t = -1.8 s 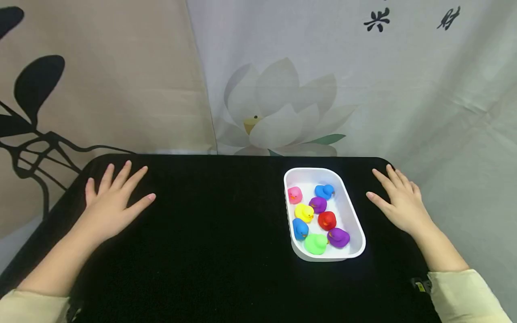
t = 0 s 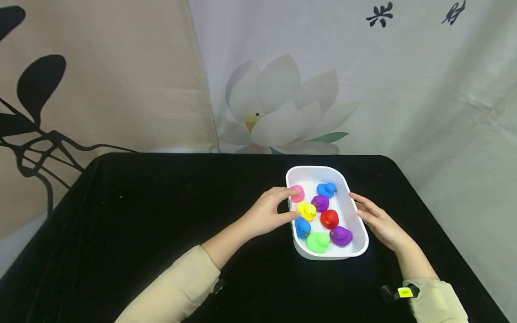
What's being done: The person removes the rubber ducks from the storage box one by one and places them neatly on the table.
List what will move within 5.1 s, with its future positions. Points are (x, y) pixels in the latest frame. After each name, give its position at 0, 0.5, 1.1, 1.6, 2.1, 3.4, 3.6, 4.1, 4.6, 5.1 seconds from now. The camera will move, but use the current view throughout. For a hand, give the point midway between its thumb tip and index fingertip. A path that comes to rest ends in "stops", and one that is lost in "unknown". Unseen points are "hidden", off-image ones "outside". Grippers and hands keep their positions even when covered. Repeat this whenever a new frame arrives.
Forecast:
yellow rubber duck: (307, 211) (307, 211) (309, 211) (308, 211) (309, 211) (298, 194) (292, 190) (276, 180) (267, 183) (263, 187)
left hand: (294, 204) (304, 202) (310, 209) (307, 209) (308, 210) (297, 191) (290, 186) (273, 177) (263, 179) (259, 182)

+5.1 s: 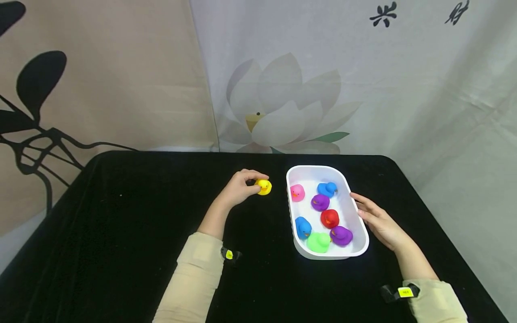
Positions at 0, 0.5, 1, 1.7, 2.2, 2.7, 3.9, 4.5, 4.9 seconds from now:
blue rubber duck: (303, 227) (303, 227) (303, 227) (303, 227) (303, 227) (303, 227) (305, 229) (306, 227) (308, 217)
left hand: (259, 182) (260, 187) (260, 188) (275, 182) (303, 201) (307, 217) (303, 226) (306, 224) (308, 218)

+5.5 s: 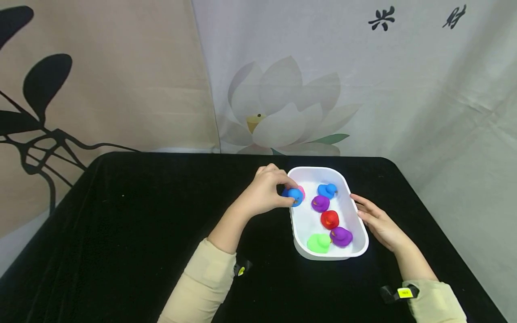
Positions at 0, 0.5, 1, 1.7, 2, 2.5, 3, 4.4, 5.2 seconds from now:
blue rubber duck: (293, 196) (271, 186) (256, 183) (246, 188) (245, 191) stops
left hand: (292, 195) (268, 182) (252, 179) (241, 183) (240, 185) (240, 188) (239, 188) (316, 214) (326, 236)

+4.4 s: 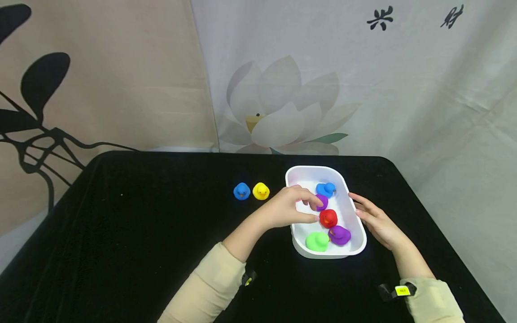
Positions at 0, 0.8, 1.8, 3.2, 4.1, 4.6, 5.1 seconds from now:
green rubber duck: (317, 241) (317, 241) (319, 241) (313, 214) (294, 200) (269, 195) (246, 192)
left hand: (315, 213) (324, 235) (321, 238) (315, 214) (294, 199) (269, 195) (244, 191)

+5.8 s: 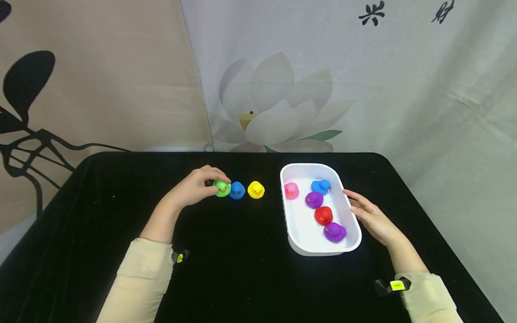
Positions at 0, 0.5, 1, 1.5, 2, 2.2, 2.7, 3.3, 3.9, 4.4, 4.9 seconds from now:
left hand: (220, 186) (215, 188) (213, 189) (214, 189) (214, 186) (215, 182) (231, 177) (276, 195) (309, 218) (326, 225) (331, 227)

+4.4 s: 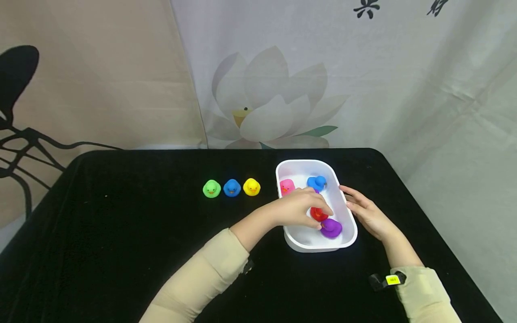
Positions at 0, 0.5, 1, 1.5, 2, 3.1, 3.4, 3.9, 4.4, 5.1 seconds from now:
purple rubber duck: (331, 228) (331, 228) (331, 228) (332, 227) (333, 221) (304, 201) (286, 195) (254, 186) (225, 184) (198, 184)
left hand: (322, 221) (328, 223) (327, 225) (328, 225) (329, 220) (301, 201) (283, 196) (250, 187) (220, 184) (193, 184)

